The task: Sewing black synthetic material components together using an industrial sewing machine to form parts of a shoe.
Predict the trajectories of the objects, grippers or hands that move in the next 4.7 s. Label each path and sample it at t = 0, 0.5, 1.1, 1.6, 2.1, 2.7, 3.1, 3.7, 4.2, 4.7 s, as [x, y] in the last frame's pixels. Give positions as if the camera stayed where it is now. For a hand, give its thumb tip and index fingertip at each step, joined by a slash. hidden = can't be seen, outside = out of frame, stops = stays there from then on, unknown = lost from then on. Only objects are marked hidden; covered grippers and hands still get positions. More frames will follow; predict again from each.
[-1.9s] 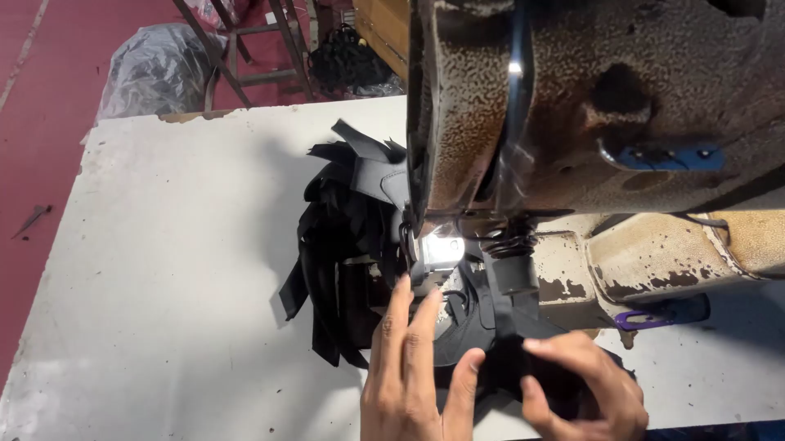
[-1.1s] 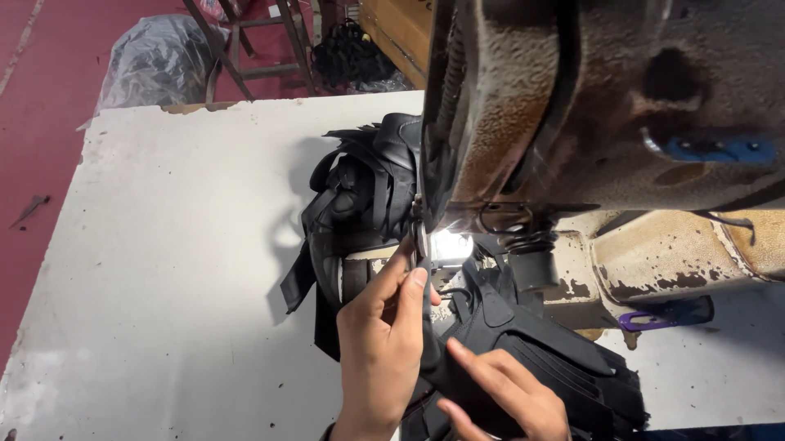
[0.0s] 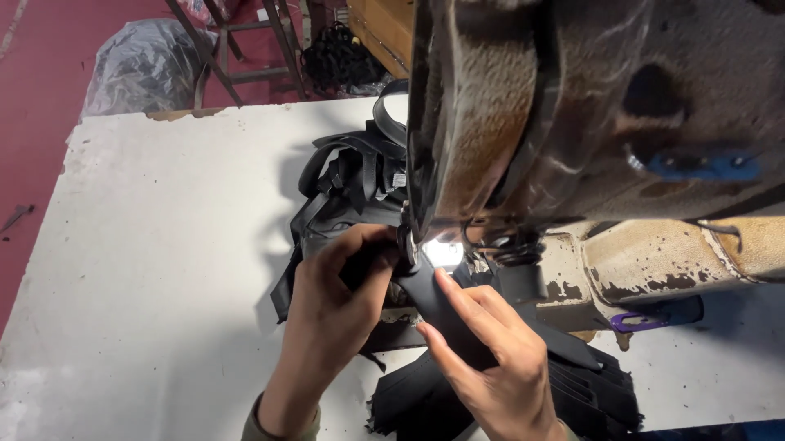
black synthetic shoe strap piece: [423, 284] [418, 258] [426, 301] [423, 259] [394, 216] [378, 207] [358, 190] [358, 190] hidden hidden
black synthetic shoe strap piece: hidden hidden hidden hidden hidden [482, 326] [484, 325] [496, 334] [434, 396] [428, 365]
left hand: [389, 264]/[404, 253] [394, 282]/[394, 267] [382, 264]/[385, 228] [390, 263]/[406, 249] [420, 297]/[410, 258] [439, 360]/[412, 303] [419, 313]/[419, 304] [433, 344]/[413, 305] [414, 329]/[403, 274] [404, 307]/[390, 269]
right hand: [424, 332]/[437, 270] [454, 287]/[455, 246] [447, 340]/[436, 290] [452, 299]/[443, 249] [470, 264]/[475, 247] [502, 345]/[503, 312] [506, 343]/[500, 306] [517, 360]/[519, 311] [438, 434]/[439, 385] [431, 413]/[435, 344]

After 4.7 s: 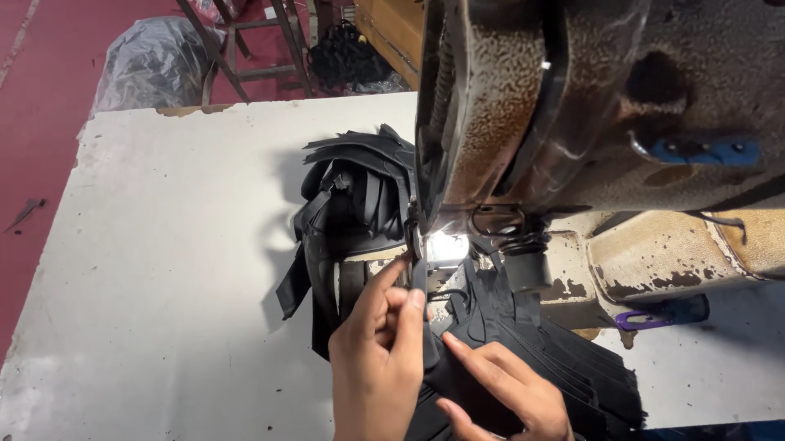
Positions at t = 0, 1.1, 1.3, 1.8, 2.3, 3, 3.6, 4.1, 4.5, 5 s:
black synthetic shoe strap piece: [442, 361] [431, 288] [433, 280] [422, 255] [431, 279] [399, 227] [405, 216] [403, 200] [386, 177] hidden
black synthetic shoe strap piece: [493, 328] hidden hidden hidden hidden hidden hidden hidden [486, 338] [546, 343]
stack of black shoe strap pieces: [540, 361] [540, 361] [540, 361] [540, 361] [540, 361] [540, 361] [540, 361] [540, 361] [520, 378] [542, 383]
chain of stitched black shoe pieces: [350, 214] [350, 214] [350, 214] [350, 214] [350, 214] [350, 214] [350, 214] [350, 214] [350, 214] [338, 190]
left hand: [419, 303]/[406, 264] [398, 269]/[414, 234] [396, 266]/[414, 236] [401, 277]/[399, 255] [397, 249]/[412, 223] [419, 301]/[403, 268] [443, 332]/[429, 322] [443, 341]/[419, 300] [431, 323]/[417, 289] [344, 241]/[332, 216]
right hand: [443, 410]/[449, 340] [434, 332]/[448, 271] [437, 322]/[449, 262] [454, 310]/[454, 267] [427, 331]/[443, 264] [476, 277]/[463, 254] [473, 328]/[442, 271] [481, 335]/[436, 273] [498, 347]/[484, 279] [557, 399]/[571, 309]

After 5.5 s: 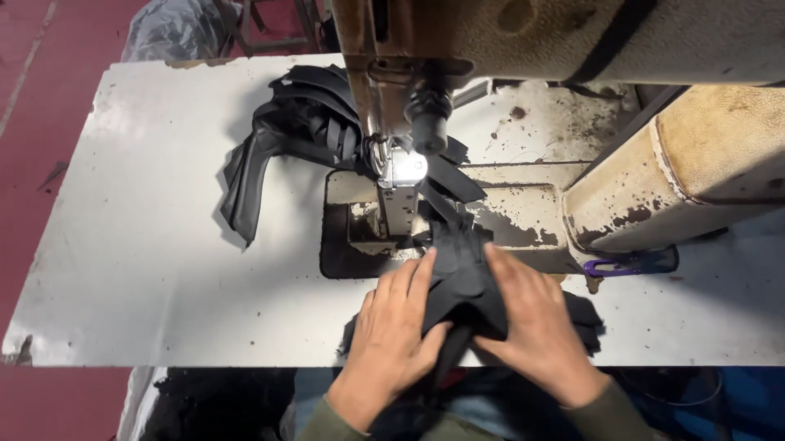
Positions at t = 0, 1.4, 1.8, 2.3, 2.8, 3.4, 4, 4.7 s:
black synthetic shoe strap piece: [464, 284] [370, 268] [364, 227] [356, 208] [349, 193] [353, 175] [360, 153] [357, 169]
stack of black shoe strap pieces: [466, 312] [336, 196] stops
left hand: [442, 326]/[426, 250] [358, 194]/[359, 150] [350, 198]/[338, 167] [339, 202]/[345, 178] [327, 179]/[340, 156] [330, 159]/[343, 134] [340, 173]/[341, 162] [328, 155]/[336, 144]
right hand: [472, 342]/[488, 245] [376, 313]/[387, 262] [372, 276]/[382, 216] [374, 260]/[381, 203] [355, 242]/[377, 165] [353, 218]/[363, 162] [385, 173]/[393, 144] [368, 202]/[370, 154]

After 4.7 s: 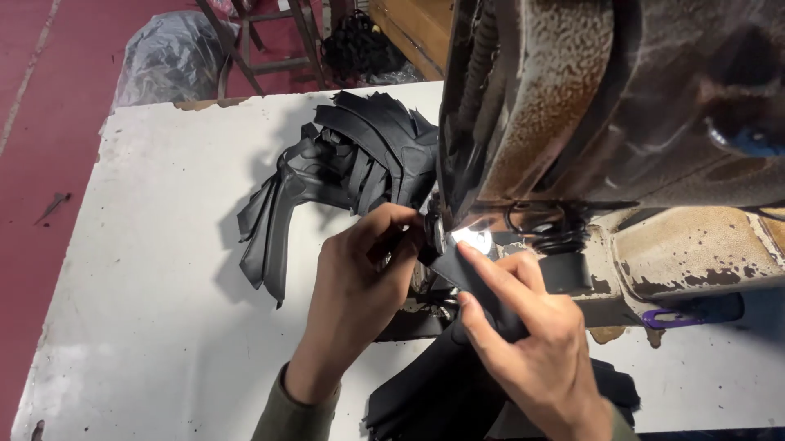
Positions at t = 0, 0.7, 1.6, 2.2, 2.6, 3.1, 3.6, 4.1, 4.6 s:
black synthetic shoe strap piece: [449, 267] [417, 201] [399, 164] [400, 169] [400, 169] [400, 169] hidden hidden hidden
black synthetic shoe strap piece: [484, 337] [484, 337] [483, 341] [460, 343] [450, 315] [447, 278] [442, 273] [439, 255] [447, 268]
left hand: [414, 252]/[426, 239] [449, 286]/[439, 249] [489, 355]/[476, 320] [440, 274]/[435, 225] [436, 310]/[431, 269] [418, 268]/[428, 240] [403, 262]/[423, 236] [418, 272]/[419, 248] [407, 259]/[425, 232]
right hand: [464, 308]/[465, 249] [499, 257]/[496, 231] [490, 391]/[492, 357] [460, 393]/[469, 334] [468, 371]/[474, 307] [449, 330]/[464, 269] [448, 307]/[458, 249] [448, 320]/[454, 264] [452, 310]/[461, 251]

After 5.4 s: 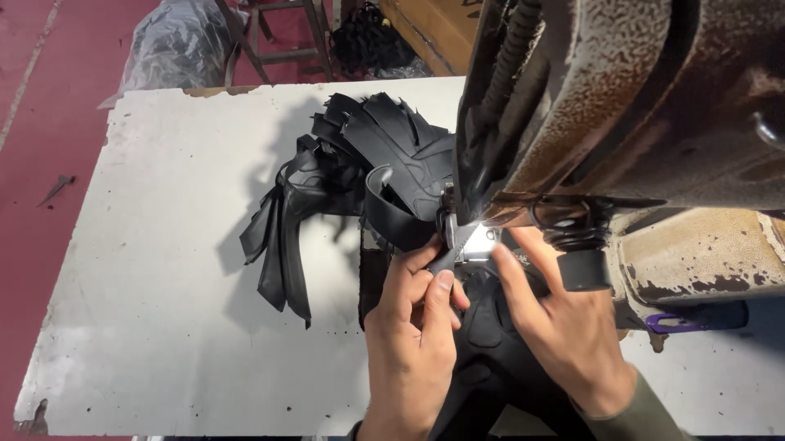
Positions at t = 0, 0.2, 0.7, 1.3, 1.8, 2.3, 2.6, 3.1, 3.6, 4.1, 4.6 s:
black synthetic shoe strap piece: [417, 220] [412, 223] [394, 190] [372, 216] [372, 216] [372, 216] hidden hidden hidden hidden hidden
black synthetic shoe strap piece: [485, 341] [485, 341] [510, 328] [463, 369] [452, 319] [446, 280] [447, 269] [446, 247] [448, 279] [445, 238] [417, 221]
left hand: [448, 280]/[442, 250] [452, 279]/[443, 254] [498, 354]/[468, 296] [442, 304]/[430, 251] [435, 302]/[433, 263] [425, 264]/[428, 236] [414, 257]/[432, 220] [422, 265]/[425, 247] [414, 256]/[427, 236] [413, 261]/[437, 241] [453, 287]/[447, 246]
right hand: [501, 271]/[511, 234] [500, 341]/[503, 288] [515, 350]/[521, 300] [458, 404]/[477, 349] [469, 376]/[478, 314] [458, 328]/[475, 269] [450, 314]/[466, 259] [477, 276]/[474, 233] [452, 323]/[462, 262] [480, 287]/[472, 234] [522, 253]/[501, 229]

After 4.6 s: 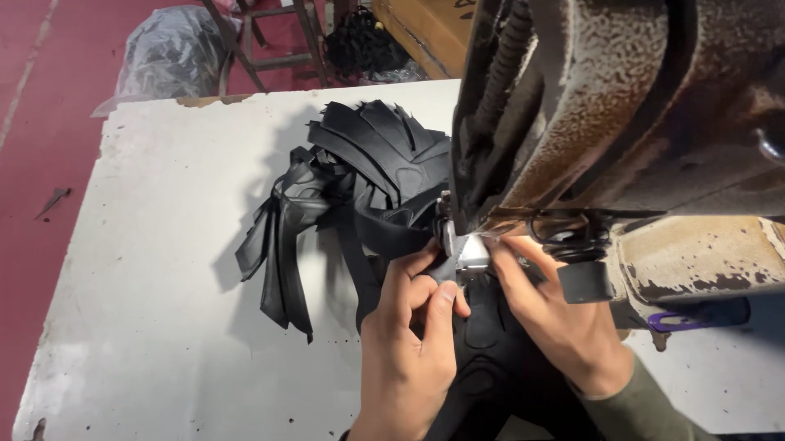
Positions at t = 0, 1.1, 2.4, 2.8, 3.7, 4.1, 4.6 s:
black synthetic shoe strap piece: [411, 227] [369, 206] [369, 206] [369, 206] [369, 206] [369, 206] hidden
black synthetic shoe strap piece: [485, 341] [469, 404] [448, 293] [435, 287] [422, 299] [436, 279] [398, 239]
left hand: [448, 292]/[441, 251] [451, 336]/[445, 275] [416, 277]/[420, 250] [402, 265]/[420, 248] [402, 257]/[398, 229] [407, 262]/[419, 247] [428, 289]/[420, 253]
right hand: [516, 256]/[495, 232] [457, 435]/[471, 381] [450, 342]/[466, 277] [442, 320]/[453, 261] [461, 331]/[449, 282] [455, 312]/[456, 253] [496, 264]/[478, 236]

